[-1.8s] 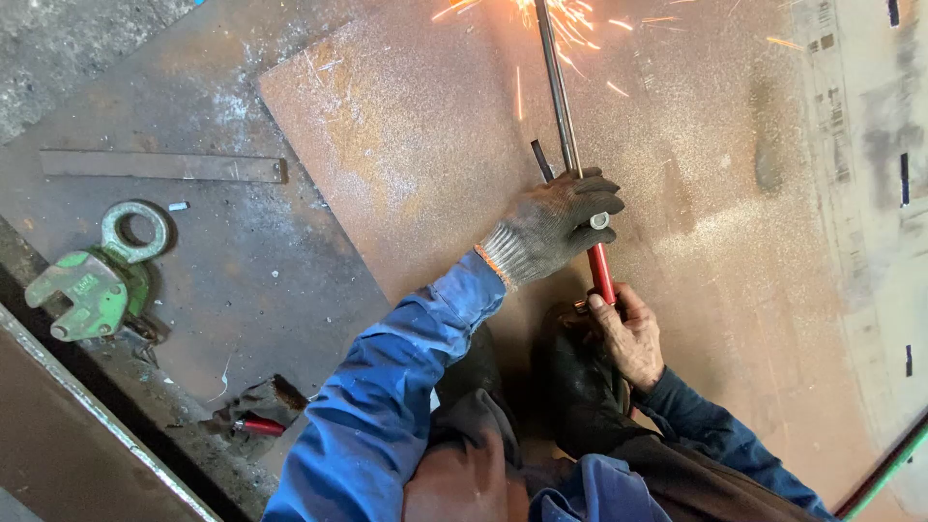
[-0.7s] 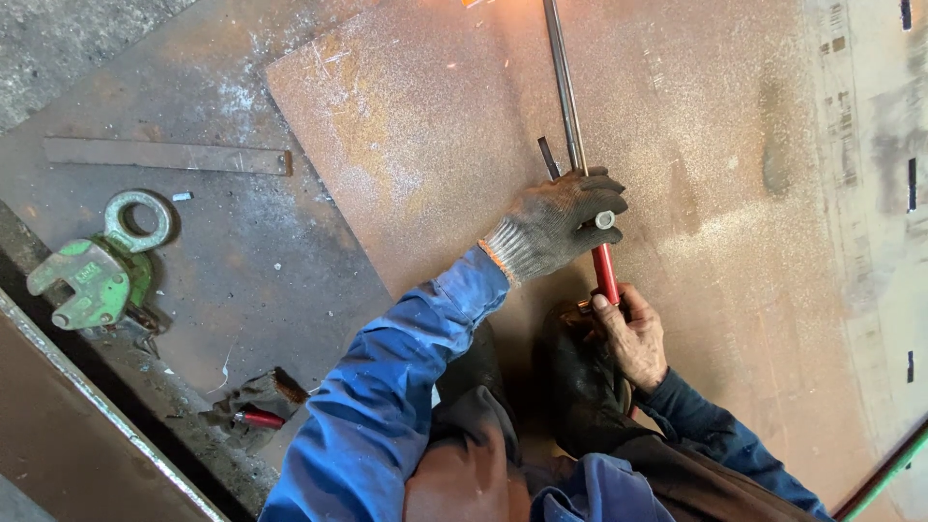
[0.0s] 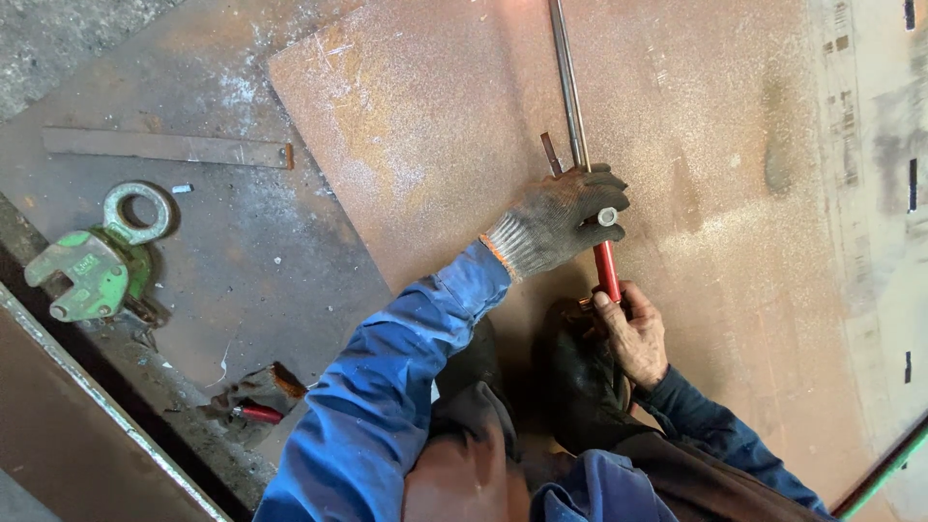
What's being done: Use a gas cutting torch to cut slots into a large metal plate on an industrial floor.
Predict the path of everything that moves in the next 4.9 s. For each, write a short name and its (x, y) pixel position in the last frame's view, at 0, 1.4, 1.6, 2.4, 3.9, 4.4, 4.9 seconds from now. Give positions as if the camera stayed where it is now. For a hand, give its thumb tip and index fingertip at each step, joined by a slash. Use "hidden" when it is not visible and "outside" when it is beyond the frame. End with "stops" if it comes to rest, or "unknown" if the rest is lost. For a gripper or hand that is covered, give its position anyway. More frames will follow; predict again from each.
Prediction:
gas cutting torch with red handle: (581, 160) (575, 161) (575, 162) (570, 162) (567, 165) stops
left hand: (618, 233)/(620, 206) (615, 234)/(614, 205) (612, 234)/(611, 205) (611, 237)/(609, 207) (607, 238)/(604, 207) stops

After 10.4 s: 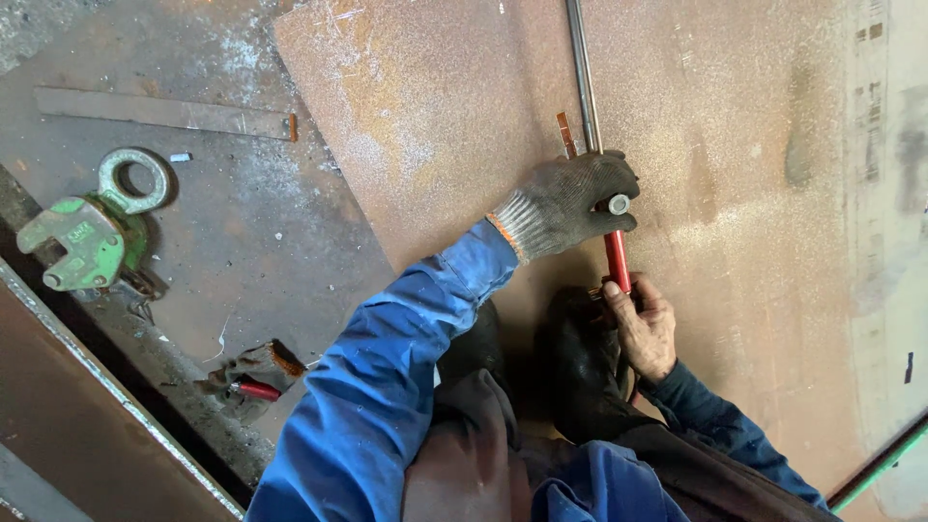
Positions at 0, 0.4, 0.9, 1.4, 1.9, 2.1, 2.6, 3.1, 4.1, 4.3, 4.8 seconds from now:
gas cutting torch with red handle: (594, 146) (607, 142) (609, 140) (612, 138) (613, 138) (614, 137) (616, 136) (618, 134) (689, 111) stops
left hand: (632, 225)/(629, 192) (644, 219)/(642, 187) (646, 217)/(642, 185) (648, 215)/(645, 185) (647, 216)/(646, 184) (650, 215)/(647, 185) (649, 214)/(650, 181) (652, 212)/(652, 177) (720, 202)/(740, 161) (719, 196)/(744, 157) (718, 186)/(738, 155)
right hand: (610, 287)/(605, 283) (616, 283)/(611, 280) (618, 281)/(612, 280) (618, 280)/(613, 278) (619, 279)/(615, 278) (620, 278)/(616, 279) (620, 278)/(616, 277) (621, 276)/(616, 274) (674, 266)/(664, 263) (681, 264)/(671, 259) (683, 262)/(674, 257)

